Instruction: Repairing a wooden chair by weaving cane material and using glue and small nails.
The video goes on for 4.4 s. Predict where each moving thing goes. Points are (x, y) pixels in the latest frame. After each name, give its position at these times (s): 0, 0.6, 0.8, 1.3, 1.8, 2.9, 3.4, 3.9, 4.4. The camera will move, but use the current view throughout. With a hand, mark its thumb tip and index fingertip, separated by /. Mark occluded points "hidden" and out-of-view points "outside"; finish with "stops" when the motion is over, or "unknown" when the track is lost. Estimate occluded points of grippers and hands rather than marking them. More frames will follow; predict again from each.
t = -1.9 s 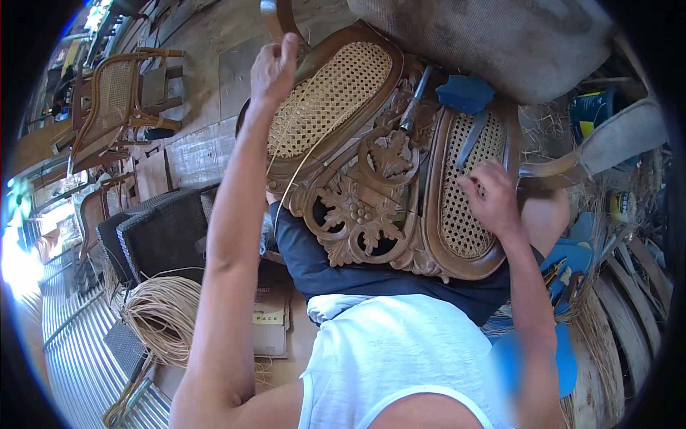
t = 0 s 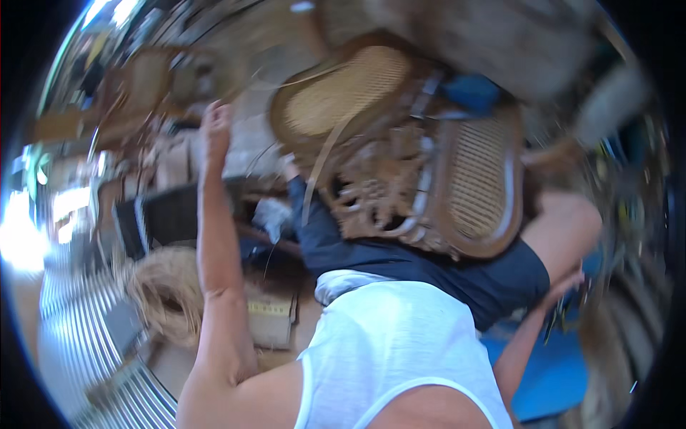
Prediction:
clear plastic cup: hidden hidden hidden (258, 178) (258, 178) (203, 248) (213, 244) (288, 264) (289, 267)
left hand: (219, 115)/(217, 105) (255, 220)/(258, 219) (265, 191)/(267, 192) (277, 172)/(279, 184) (270, 174)/(279, 180) (195, 253)/(196, 233) (208, 247)/(216, 228) (292, 259)/(297, 253) (284, 260)/(294, 256)

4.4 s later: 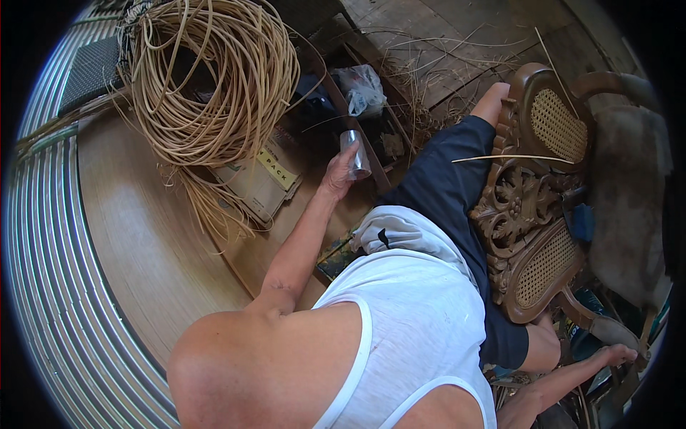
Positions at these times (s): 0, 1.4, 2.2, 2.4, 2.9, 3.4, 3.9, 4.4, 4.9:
clear plastic cup: (355, 154) (415, 124) (290, 102) (300, 115) (328, 155) (314, 131) (341, 122) (333, 109) (356, 109)
left hand: (357, 143)/(362, 148) (422, 116)/(401, 104) (304, 97)/(281, 96) (301, 78)/(304, 84) (327, 138)/(337, 141) (305, 124)/(309, 119) (354, 127)/(334, 108) (349, 113)/(323, 98) (355, 120)/(335, 108)

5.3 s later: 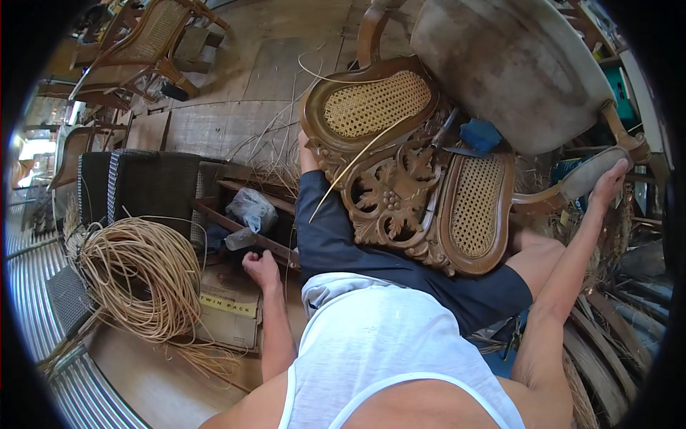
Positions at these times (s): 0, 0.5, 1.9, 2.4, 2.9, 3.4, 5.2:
white glue bottle: (293, 263) (293, 263) (293, 263) (294, 266) (294, 264) (247, 285) (446, 107)
thin cane strand: (327, 78) (327, 78) (327, 78) (327, 78) (327, 78) (327, 78) (320, 55)
left hand: (264, 252)/(252, 254) (347, 136)/(330, 117) (250, 267)/(250, 266) (301, 272)/(288, 265) (296, 274)/(288, 270) (240, 288)/(230, 286) (366, 85)/(366, 73)
right hand: (623, 159)/(618, 157) (586, 253)/(581, 244) (589, 230)/(586, 233) (593, 222)/(591, 228) (583, 226)/(583, 227) (487, 219)/(477, 211) (453, 102)/(454, 100)

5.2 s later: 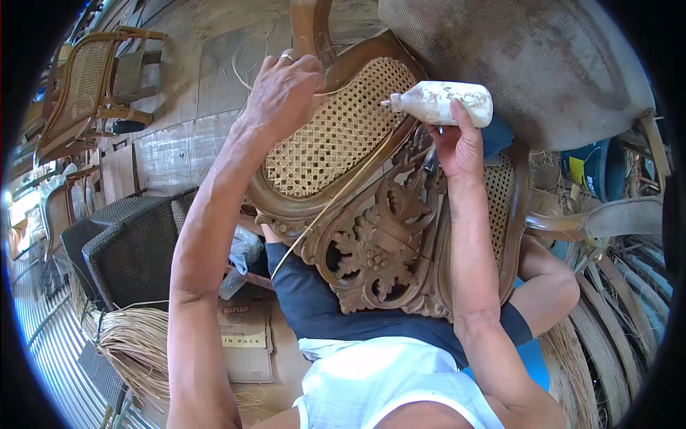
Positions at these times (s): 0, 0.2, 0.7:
white glue bottle: (445, 104) (437, 95) (419, 74)
thin cane strand: (244, 77) (353, 71) (348, 50)
left hand: (327, 96)/(324, 76) (350, 69)/(343, 62) (343, 21)/(336, 14)
right hand: (456, 104)/(456, 93) (446, 94)/(450, 82) (417, 74)/(427, 59)

